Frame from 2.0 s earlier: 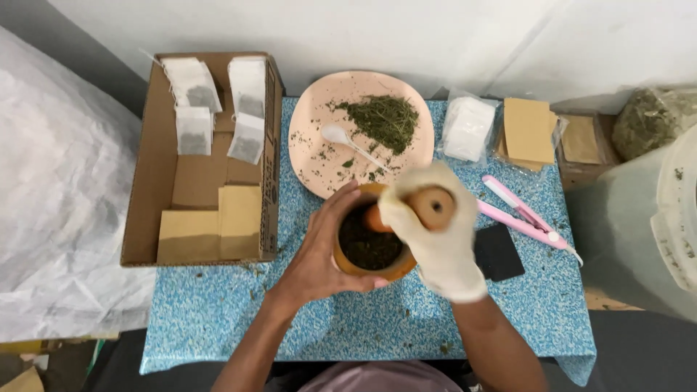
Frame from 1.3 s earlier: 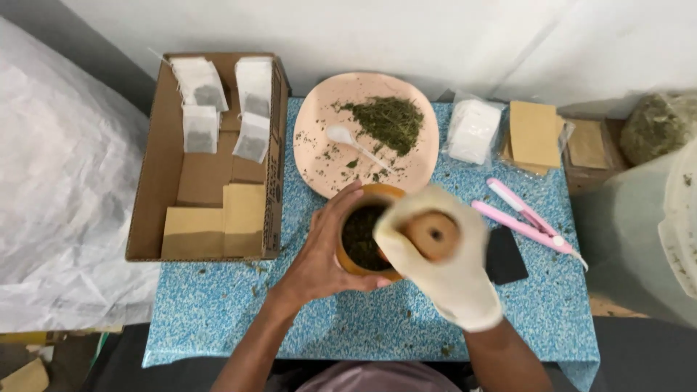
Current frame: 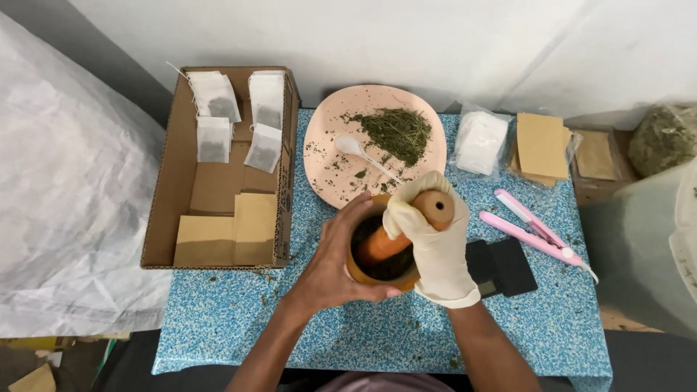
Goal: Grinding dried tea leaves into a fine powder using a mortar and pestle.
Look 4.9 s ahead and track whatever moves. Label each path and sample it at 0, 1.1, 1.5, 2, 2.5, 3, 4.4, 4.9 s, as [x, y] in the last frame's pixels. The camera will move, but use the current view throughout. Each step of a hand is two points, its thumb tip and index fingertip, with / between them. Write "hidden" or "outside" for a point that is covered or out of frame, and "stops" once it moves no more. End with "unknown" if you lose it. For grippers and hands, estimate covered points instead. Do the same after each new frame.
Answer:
wooden pestle: [401, 229] [412, 226] [430, 234] [406, 226] [433, 220] [412, 230] [425, 233] [435, 240]
right hand: [388, 199]/[393, 200] [424, 178]/[420, 191] [403, 206]/[402, 219] [407, 178]/[401, 193] [429, 177]/[423, 193] [424, 182]/[417, 200] [430, 203]/[423, 221] [423, 214]/[424, 221]

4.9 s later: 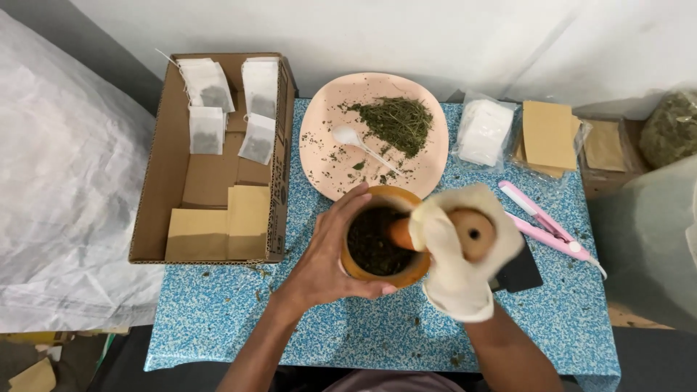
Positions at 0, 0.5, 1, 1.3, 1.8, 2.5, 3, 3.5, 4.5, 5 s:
wooden pestle: [433, 233] [403, 204] [446, 217] [405, 217] [426, 226] [420, 225] [405, 211] [412, 203] [400, 205] [429, 221]
right hand: [420, 205]/[422, 213] [430, 135]/[428, 150] [444, 186]/[441, 203] [407, 174]/[404, 197] [406, 203]/[408, 211] [408, 201]/[408, 204] [405, 163]/[415, 178] [417, 158]/[419, 172] [401, 147]/[414, 166] [405, 211]/[403, 208]

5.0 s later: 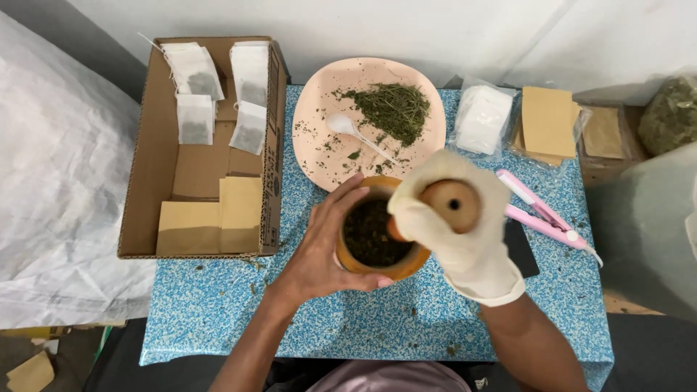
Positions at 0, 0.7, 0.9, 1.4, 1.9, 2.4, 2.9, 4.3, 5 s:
wooden pestle: [426, 216] [420, 202] [426, 229] [406, 221] [409, 239] [411, 221] [397, 199] [426, 219] [424, 230]
right hand: [402, 205]/[400, 202] [434, 167]/[438, 176] [414, 207]/[416, 209] [406, 189]/[408, 212] [423, 206]/[421, 214] [416, 169]/[415, 192] [392, 164]/[393, 173] [416, 196]/[413, 202] [408, 208]/[406, 224]

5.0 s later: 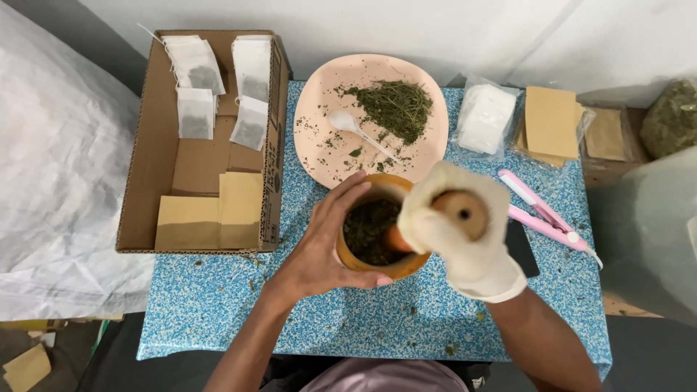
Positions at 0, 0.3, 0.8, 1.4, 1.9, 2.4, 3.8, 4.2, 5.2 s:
wooden pestle: [429, 226] [414, 190] [409, 218] [406, 215] [427, 225] [447, 218] [418, 208] [416, 230] [407, 215]
left hand: [385, 286]/[368, 184] [389, 285]/[371, 184] [389, 284]/[369, 183] [387, 283]/[370, 184] [387, 284]/[369, 184] [387, 282]/[369, 183] [379, 290]/[373, 175] [383, 294]/[348, 186] [385, 287]/[349, 189]
right hand: [413, 203]/[410, 220] [412, 149]/[408, 161] [412, 185]/[408, 199] [410, 192]/[410, 197] [420, 204]/[420, 217] [430, 197]/[430, 202] [394, 180]/[403, 178] [375, 228]/[380, 214] [388, 192]/[392, 192]

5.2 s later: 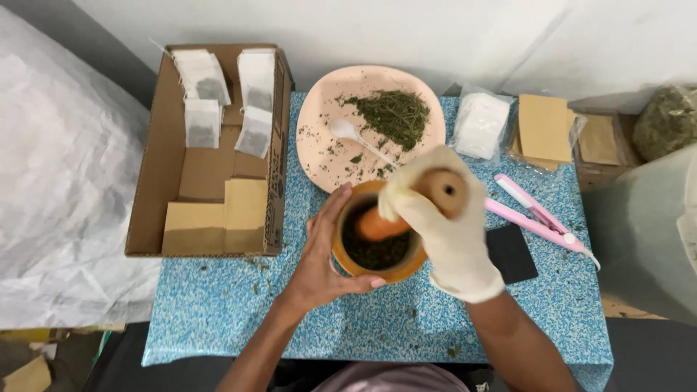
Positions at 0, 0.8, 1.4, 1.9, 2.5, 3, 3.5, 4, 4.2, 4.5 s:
wooden pestle: [406, 210] [414, 212] [413, 218] [426, 211] [409, 223] [430, 219] [397, 216] [411, 210] [404, 211] [415, 212]
right hand: [388, 188]/[392, 189] [385, 200]/[395, 205] [379, 205]/[393, 198] [410, 194]/[422, 190] [390, 212]/[395, 206] [422, 198]/[420, 209] [369, 182]/[376, 199] [423, 165]/[414, 185] [436, 155]/[419, 178] [400, 181]/[400, 200]

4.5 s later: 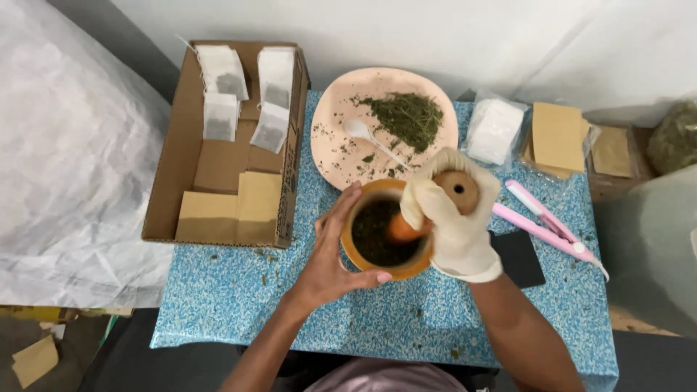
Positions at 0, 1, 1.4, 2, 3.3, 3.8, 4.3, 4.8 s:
wooden pestle: [427, 211] [423, 213] [442, 222] [433, 223] [419, 225] [421, 198] [434, 206] [416, 210]
left hand: [393, 283]/[359, 192] [394, 282]/[359, 190] [393, 280]/[360, 191] [391, 280]/[360, 196] [395, 289]/[366, 194] [400, 290]/[387, 178] [398, 290]/[378, 177] [397, 290]/[378, 178]
right hand: [414, 180]/[413, 199] [468, 166]/[450, 186] [467, 204]/[456, 202] [431, 191]/[425, 207] [431, 181]/[429, 198] [426, 154]/[427, 173] [425, 183]/[427, 198] [397, 178]/[402, 200]

